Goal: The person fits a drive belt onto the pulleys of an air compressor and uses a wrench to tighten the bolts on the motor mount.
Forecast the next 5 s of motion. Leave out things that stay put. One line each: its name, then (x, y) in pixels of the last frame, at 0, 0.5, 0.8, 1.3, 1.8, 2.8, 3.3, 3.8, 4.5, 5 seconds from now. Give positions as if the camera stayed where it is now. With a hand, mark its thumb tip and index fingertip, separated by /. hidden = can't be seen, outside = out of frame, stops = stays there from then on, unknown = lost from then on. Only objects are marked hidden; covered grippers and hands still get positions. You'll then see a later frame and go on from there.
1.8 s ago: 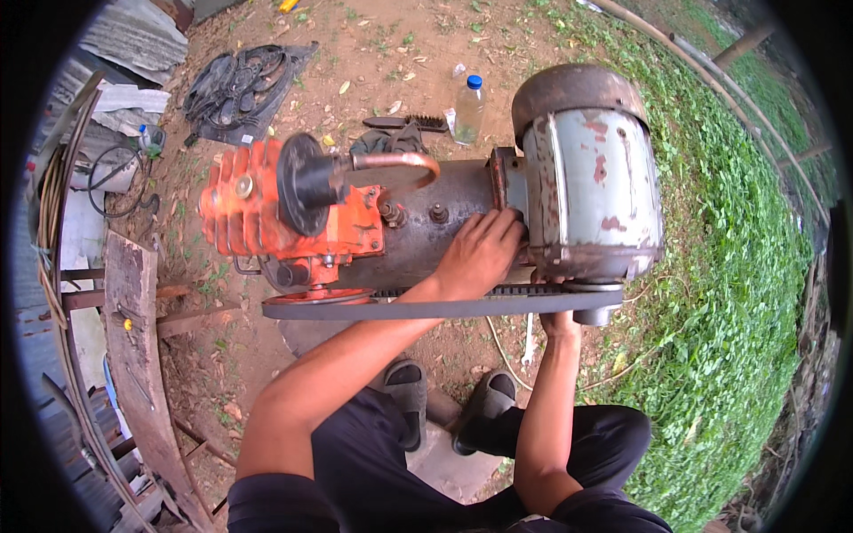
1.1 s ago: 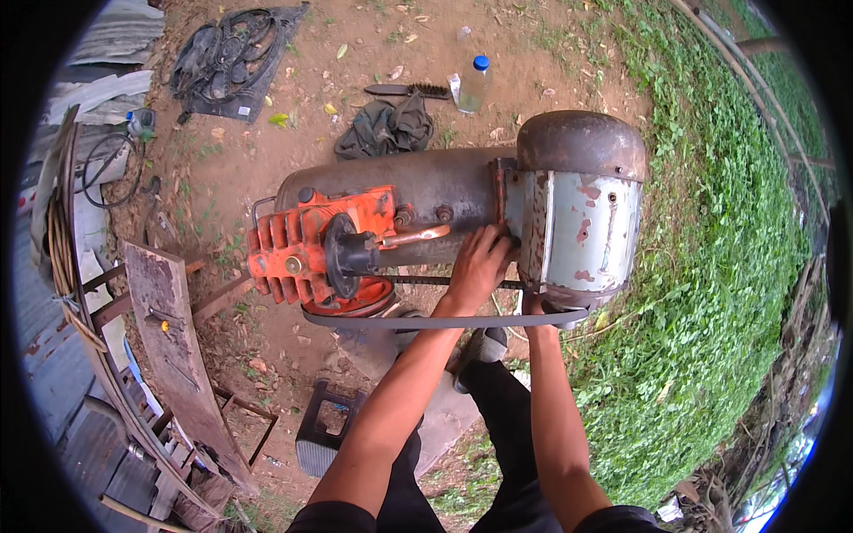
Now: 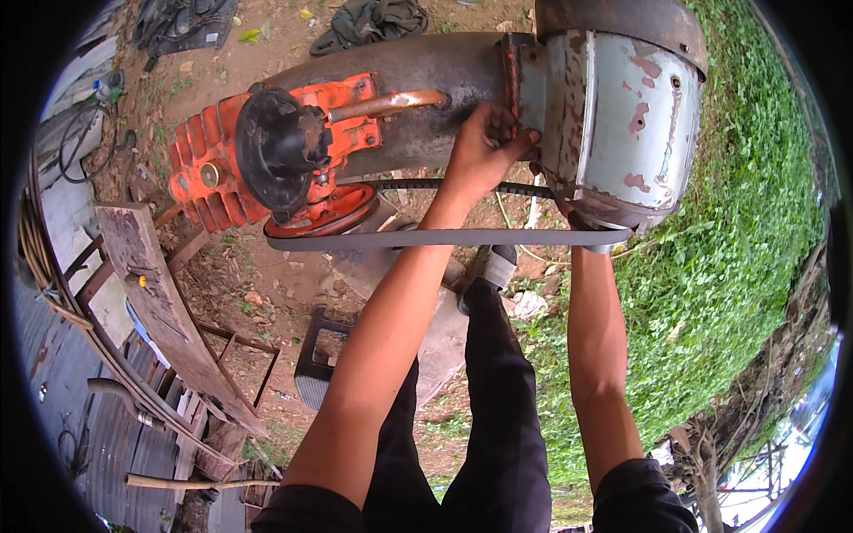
grey electric motor: (620, 117) (620, 117) (620, 117) (620, 117) (620, 117) (622, 106) (624, 102) stops
left hand: (536, 138)/(515, 126) (530, 136)/(513, 127) (527, 134)/(508, 130) (519, 123)/(506, 130) (507, 128)/(497, 121) (541, 91)/(511, 92) (542, 98)/(508, 112) (537, 97)/(515, 113) (511, 132)/(498, 137) (527, 125)/(514, 122)
right hand: (590, 162)/(595, 152) (535, 150)/(544, 141) (523, 152)/(531, 147) (525, 151)/(533, 145) (548, 171)/(555, 161) (676, 121)/(660, 113) (673, 121)/(649, 107) (672, 121)/(650, 106) (676, 116)/(658, 107) (676, 116)/(657, 105)

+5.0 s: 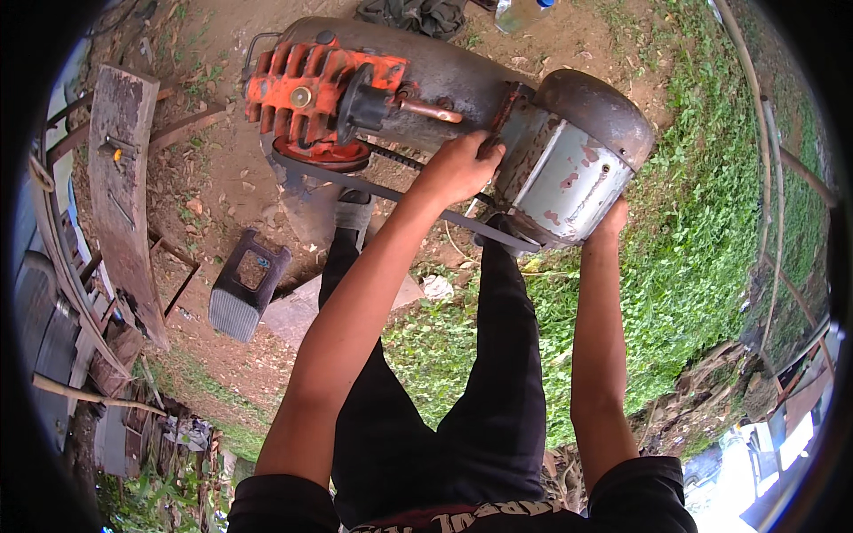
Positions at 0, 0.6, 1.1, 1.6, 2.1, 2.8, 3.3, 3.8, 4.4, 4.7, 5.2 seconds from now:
grey electric motor: (577, 160) (568, 164) (570, 167) (571, 163) (574, 166) (574, 172) (569, 163) (572, 159) (575, 137) (597, 127) (595, 107)
left hand: (500, 149)/(490, 141) (506, 128)/(498, 109) (505, 126)/(495, 117) (513, 128)/(507, 107) (517, 126)/(507, 102) (516, 124)/(506, 105) (503, 112)/(507, 121) (510, 117)/(509, 116) (465, 205)/(463, 197) (499, 97)/(507, 88) (505, 48)/(528, 51)
right hand: (617, 186)/(607, 172) (611, 185)/(597, 168) (612, 189)/(597, 173) (615, 188)/(597, 171) (616, 192)/(596, 172) (615, 195)/(598, 175) (621, 185)/(608, 178) (621, 180)/(612, 168) (633, 169)/(623, 148) (647, 182)/(629, 136) (645, 160)/(635, 130)

